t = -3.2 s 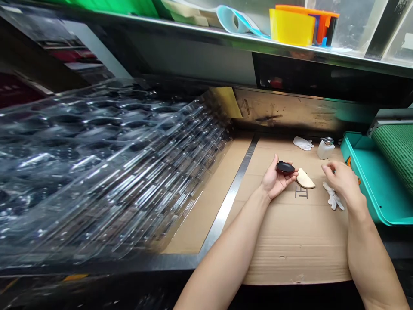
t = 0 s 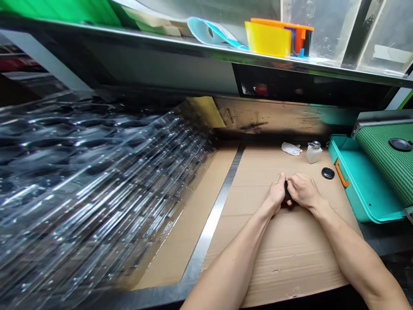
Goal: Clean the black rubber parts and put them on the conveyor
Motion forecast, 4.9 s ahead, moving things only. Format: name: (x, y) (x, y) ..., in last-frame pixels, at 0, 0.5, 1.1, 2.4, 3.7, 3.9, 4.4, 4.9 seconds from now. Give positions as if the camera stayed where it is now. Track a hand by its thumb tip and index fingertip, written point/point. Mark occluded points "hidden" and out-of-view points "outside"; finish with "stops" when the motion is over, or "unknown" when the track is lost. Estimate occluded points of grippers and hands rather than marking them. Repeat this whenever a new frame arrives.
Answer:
black round rubber cap: (287, 191) (289, 191) (278, 181) (287, 189) (278, 180) (268, 172) (263, 170) (263, 170)
left hand: (285, 170)/(292, 187) (286, 171)/(293, 188) (272, 173)/(286, 176) (284, 173)/(295, 186) (282, 173)/(278, 183) (273, 165)/(268, 174) (323, 166)/(319, 169) (403, 146)/(393, 144)
right hand: (290, 181)/(289, 185) (290, 181)/(289, 185) (301, 171)/(299, 172) (291, 183)/(289, 186) (308, 168)/(307, 169) (306, 171)/(304, 173) (330, 160)/(324, 158) (311, 172)/(308, 170)

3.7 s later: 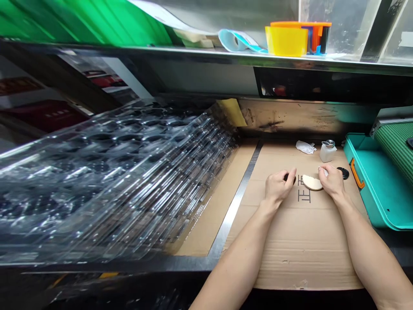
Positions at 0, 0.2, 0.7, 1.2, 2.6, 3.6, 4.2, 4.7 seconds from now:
black round rubber cap: (290, 178) (281, 171) (276, 168) stops
black round rubber cap: (410, 142) (410, 142) (410, 142) (412, 146) (294, 177) stops
cream half-round sponge: (312, 183) (312, 183) (312, 183) hidden (303, 168) (303, 176) (302, 175) (302, 179)
left hand: (294, 171)/(290, 181) (286, 164)/(282, 172) (335, 167)/(331, 170) outside (291, 167)/(299, 167) (290, 165)/(299, 163) (295, 166)/(304, 164) (293, 166)/(302, 164)
right hand: (320, 168)/(319, 170) (318, 171)/(316, 173) (343, 161)/(337, 158) (323, 172)/(319, 170) (299, 180)/(298, 172) (301, 182)/(303, 168) (301, 176)/(304, 167) (301, 176)/(306, 168)

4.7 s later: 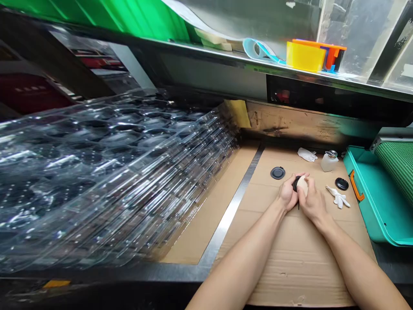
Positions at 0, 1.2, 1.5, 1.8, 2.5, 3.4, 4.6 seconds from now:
black round rubber cap: (297, 183) (299, 186) (297, 189) (293, 188) (292, 177) (302, 192) (304, 198)
cream half-round sponge: (302, 186) (309, 178) (308, 181) (300, 186) (311, 196) stops
left hand: (295, 173)/(304, 171) (295, 178)/(305, 175) (296, 178)/(306, 175) (295, 177)/(305, 176) (287, 169)/(296, 168) (302, 176)/(308, 192) (309, 180)/(310, 198)
right hand: (303, 183)/(307, 175) (306, 182)/(307, 180) (307, 182)/(308, 181) (302, 184)/(303, 183) (329, 190)/(330, 191) (307, 185)/(303, 185) (309, 188)/(310, 194)

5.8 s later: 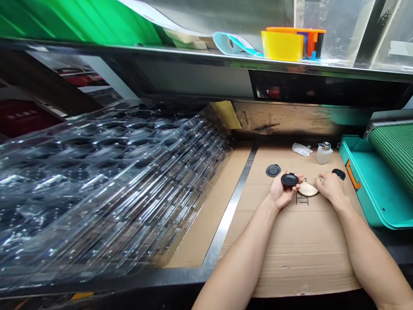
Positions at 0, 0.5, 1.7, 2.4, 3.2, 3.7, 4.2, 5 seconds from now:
black round rubber cap: (290, 180) (286, 172) (280, 175) (279, 186) hidden hidden (255, 215) (255, 215)
black round rubber cap: outside outside outside outside outside (355, 159) (291, 178) (295, 179)
cream half-round sponge: (308, 189) (298, 184) (300, 175) (308, 174) hidden hidden (299, 178) (295, 180)
left hand: (287, 171)/(301, 174) (300, 177)/(285, 163) (276, 168)/(285, 162) (286, 173)/(281, 183) outside (361, 157)/(357, 147) (294, 168)/(297, 169) (291, 170)/(298, 171)
right hand: (320, 179)/(318, 182) (297, 193)/(300, 187) (297, 184)/(295, 174) (305, 180)/(304, 176) unknown

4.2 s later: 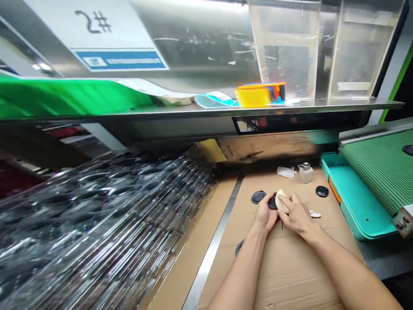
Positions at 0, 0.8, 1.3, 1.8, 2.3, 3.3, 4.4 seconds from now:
black round rubber cap: (274, 201) (280, 202) (279, 201) (281, 201) (283, 201) (281, 205) (275, 201)
cream half-round sponge: (281, 201) (279, 203) (290, 192) (285, 204) (288, 197) (285, 200) (296, 197)
left hand: (276, 192)/(279, 192) (275, 193)/(281, 193) (273, 193)/(279, 193) (276, 193)/(284, 193) (277, 194)/(283, 194) (277, 196)/(286, 194) (265, 191)/(276, 194)
right hand: (282, 208)/(279, 195) (282, 205)/(280, 197) (288, 199)/(289, 189) (285, 202)/(285, 199) (288, 197)/(289, 196) (287, 196)/(289, 194) (306, 195)/(315, 199)

